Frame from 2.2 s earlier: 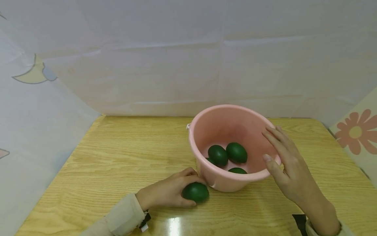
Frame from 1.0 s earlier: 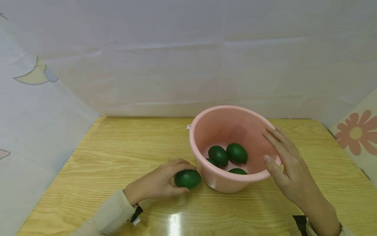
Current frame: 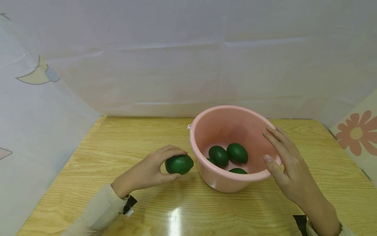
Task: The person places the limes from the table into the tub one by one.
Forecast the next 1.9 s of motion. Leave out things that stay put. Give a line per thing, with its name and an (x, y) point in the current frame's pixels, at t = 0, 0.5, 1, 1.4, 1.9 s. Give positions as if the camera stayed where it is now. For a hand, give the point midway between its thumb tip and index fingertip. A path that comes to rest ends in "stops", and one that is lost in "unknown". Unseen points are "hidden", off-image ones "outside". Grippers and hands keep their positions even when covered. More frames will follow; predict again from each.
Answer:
green lime: (179, 164) (175, 156) (174, 151) (172, 145) hidden
left hand: (187, 167) (184, 158) (182, 153) (180, 147) unknown

